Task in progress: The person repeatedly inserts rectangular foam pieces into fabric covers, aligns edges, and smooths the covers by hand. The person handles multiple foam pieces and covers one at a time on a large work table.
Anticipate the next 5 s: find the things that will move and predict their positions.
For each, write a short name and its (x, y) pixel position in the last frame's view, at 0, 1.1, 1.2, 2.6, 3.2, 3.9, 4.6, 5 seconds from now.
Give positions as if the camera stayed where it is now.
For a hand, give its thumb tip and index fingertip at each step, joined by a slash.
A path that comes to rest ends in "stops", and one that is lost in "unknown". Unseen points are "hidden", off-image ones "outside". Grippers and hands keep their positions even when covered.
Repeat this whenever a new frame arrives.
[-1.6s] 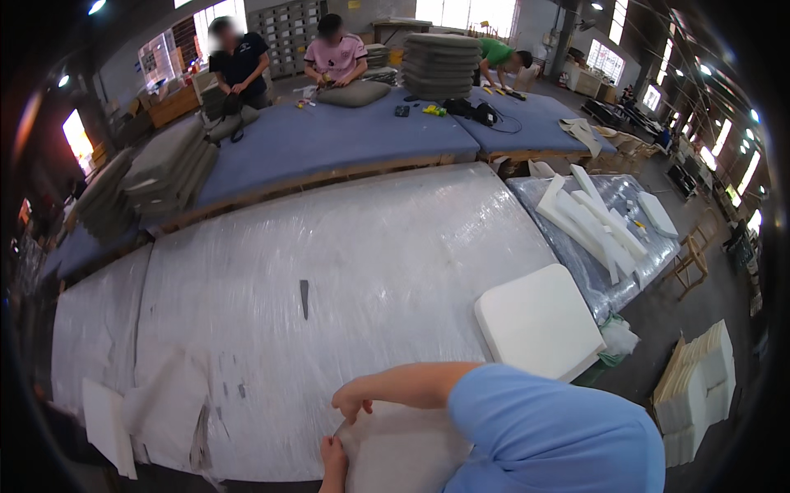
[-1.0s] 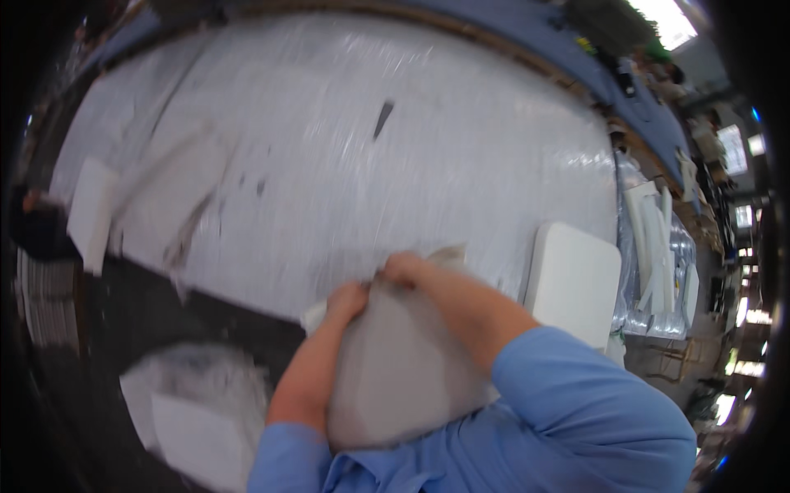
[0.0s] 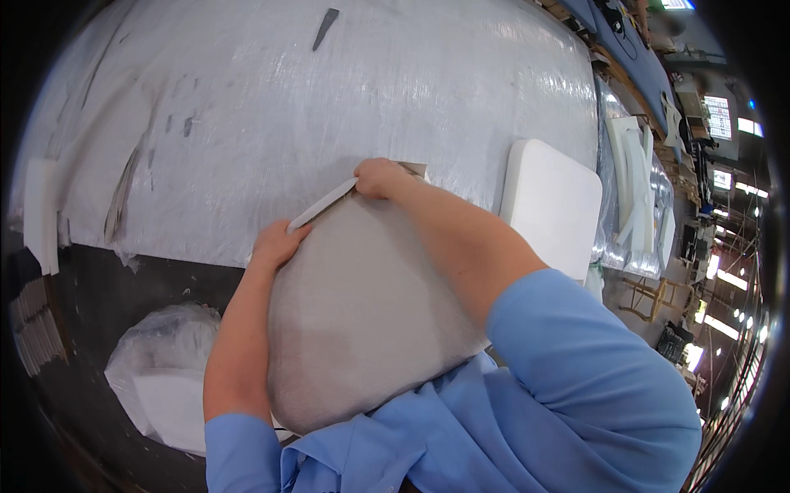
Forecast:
foam cushion in grey fabric cover: (368, 306) (368, 295) (371, 295) (357, 279) (337, 257) (323, 235) (333, 230) (347, 254)
left hand: (301, 223)/(295, 232) (288, 232)/(280, 242) (288, 231)/(280, 241) (307, 309)/(275, 244) (272, 295)/(211, 276) (171, 315)/(200, 286) (201, 321)/(209, 295) (216, 309)/(255, 295)
right hand: (358, 186)/(361, 185) (360, 188)/(360, 187) (360, 188)/(361, 186) (331, 299)/(312, 240) (390, 193)/(428, 164) (496, 132)/(465, 128) (514, 116)/(482, 103) (490, 144)/(467, 148)

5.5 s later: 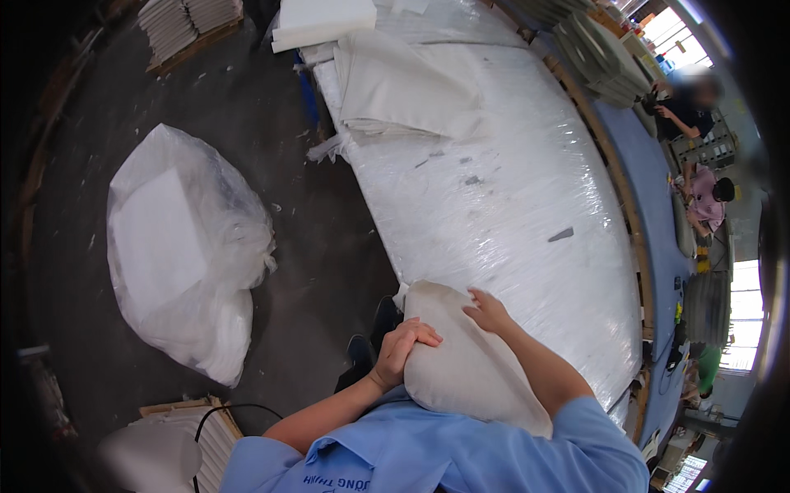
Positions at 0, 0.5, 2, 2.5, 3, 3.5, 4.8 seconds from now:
foam cushion in grey fabric cover: (467, 364) (459, 361) (436, 388) (424, 388) (422, 387) (457, 351) (528, 314)
left hand: (408, 332)/(433, 343) (412, 327)/(431, 330) (442, 297)/(441, 295) (446, 289)/(441, 287) (444, 291)/(437, 288) (373, 311)/(377, 312) (510, 365)/(508, 296)
right hand: (463, 308)/(466, 295) (432, 284)/(438, 290) (456, 303)/(458, 305) (457, 296)/(458, 297) (453, 296)/(454, 298) (455, 288)/(460, 286) (577, 319)/(560, 274)

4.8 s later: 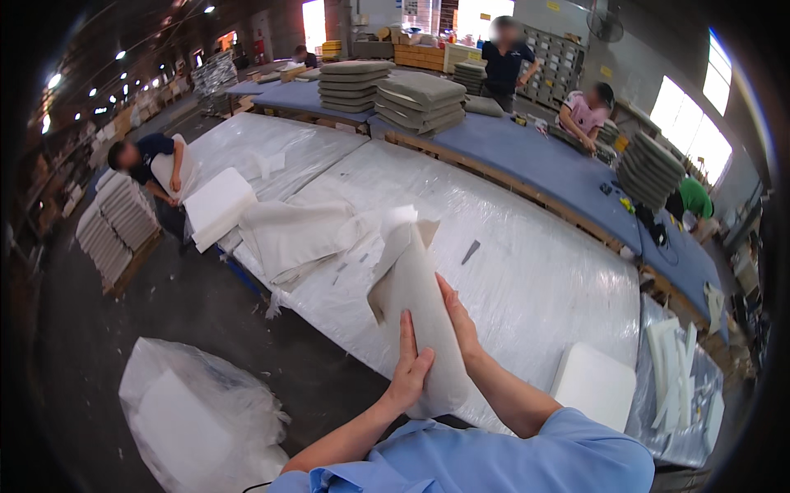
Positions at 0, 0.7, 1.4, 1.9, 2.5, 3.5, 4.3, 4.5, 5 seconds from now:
foam cushion in grey fabric cover: (422, 314) (408, 337) (407, 340) (410, 332) (412, 329) (409, 320) (416, 321) stops
left hand: (432, 352)/(405, 314) (417, 361)/(387, 326) (386, 338)/(383, 313) (390, 297)/(373, 277) (381, 265)/(374, 259) (368, 258)/(373, 259) (390, 256)/(391, 244) (390, 255)/(392, 251) (384, 248)/(383, 251)
right hand: (454, 290)/(433, 276) (426, 328)/(416, 305) (429, 324)/(413, 311) (415, 291)/(417, 270) (403, 249)/(400, 248) (408, 265)/(399, 244) (418, 259)/(415, 249) (423, 244)/(416, 245) (411, 233)/(406, 244)

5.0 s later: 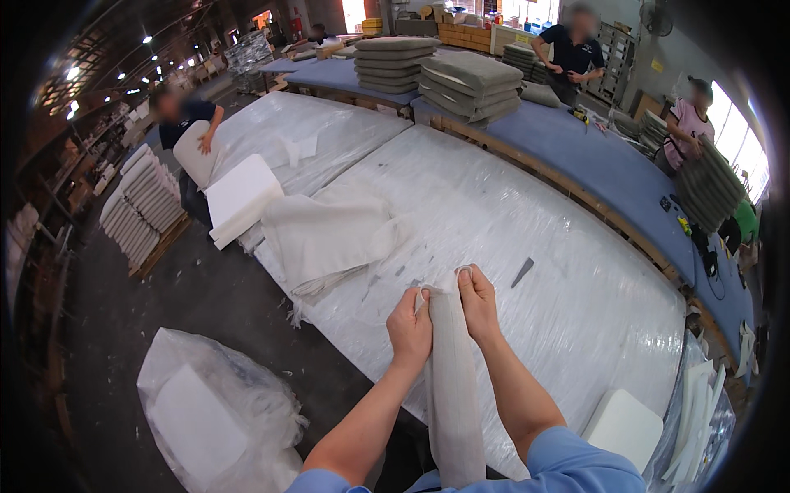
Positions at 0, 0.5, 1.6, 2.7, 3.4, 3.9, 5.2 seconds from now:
foam cushion in grey fabric cover: (453, 385) (456, 381) (452, 367) (468, 367) (449, 380) (439, 387) (449, 376)
left hand: (426, 288)/(424, 289) (429, 286)/(427, 285) (435, 252)/(443, 262) (447, 346)/(420, 303) (475, 446)/(460, 398) (471, 481)/(465, 432) (461, 463)/(440, 421)
right hand: (462, 269)/(454, 281) (462, 274)/(453, 290) (460, 260)/(457, 272) (486, 342)/(463, 318) (476, 417)/(465, 377) (480, 450)/(465, 405) (469, 445)/(464, 405)

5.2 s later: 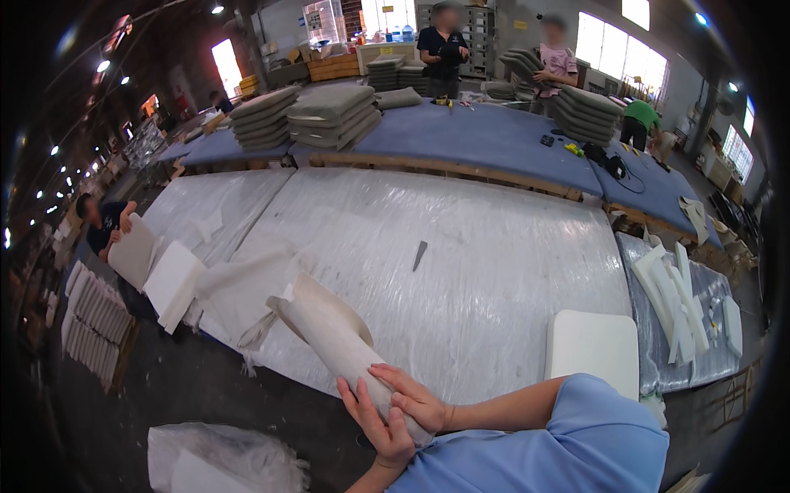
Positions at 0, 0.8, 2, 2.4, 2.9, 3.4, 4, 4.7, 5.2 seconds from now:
foam cushion in grey fabric cover: (342, 345) (355, 346) (356, 345) (360, 344) (366, 344) (355, 348) (363, 353) (358, 366) (356, 370)
left hand: (387, 414)/(351, 383) (346, 367)/(334, 343) (322, 332)/(316, 312) (311, 315)/(304, 296) (313, 291)/(303, 278) (303, 276)/(301, 268) (291, 264)/(291, 260) (296, 306)/(282, 308) (290, 299)/(277, 302)
right hand: (392, 400)/(372, 368) (383, 340)/(366, 332) (343, 291)/(332, 284) (342, 284)/(330, 280) (345, 276)/(337, 271) (322, 268)/(319, 262) (319, 262)/(312, 266) (311, 298)/(303, 290) (302, 288)/(295, 286)

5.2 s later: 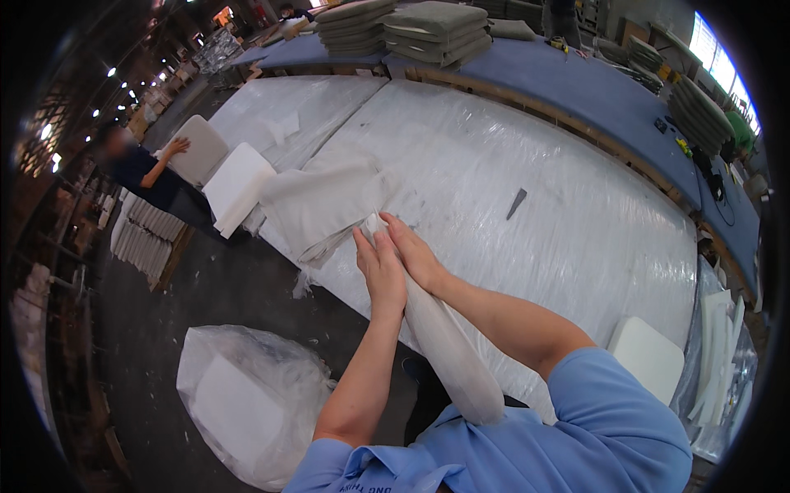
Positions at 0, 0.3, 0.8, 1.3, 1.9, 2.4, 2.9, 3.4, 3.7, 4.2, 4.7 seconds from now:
foam cushion in grey fabric cover: (432, 327) (419, 318) (423, 319) (421, 313) (422, 312) (421, 311) (434, 268) (416, 288) (411, 282) (409, 281) (450, 278)
left hand: (376, 233)/(358, 229) (374, 282)/(361, 260) (390, 300)/(375, 276) (409, 328)/(389, 298) (444, 364)/(403, 329) (448, 378)/(410, 336) (425, 305)/(414, 258) (434, 388)/(411, 341) (439, 383)/(398, 340) (422, 352)/(390, 311) (448, 308)/(430, 255)
right hand: (394, 221)/(382, 214) (403, 253)/(387, 240) (420, 277)/(402, 258) (433, 314)/(418, 285) (451, 358)/(437, 314) (460, 368)/(447, 325) (450, 305)/(446, 258) (463, 360)/(447, 315) (446, 350)/(434, 305) (433, 313)/(427, 280) (471, 339)/(464, 320)

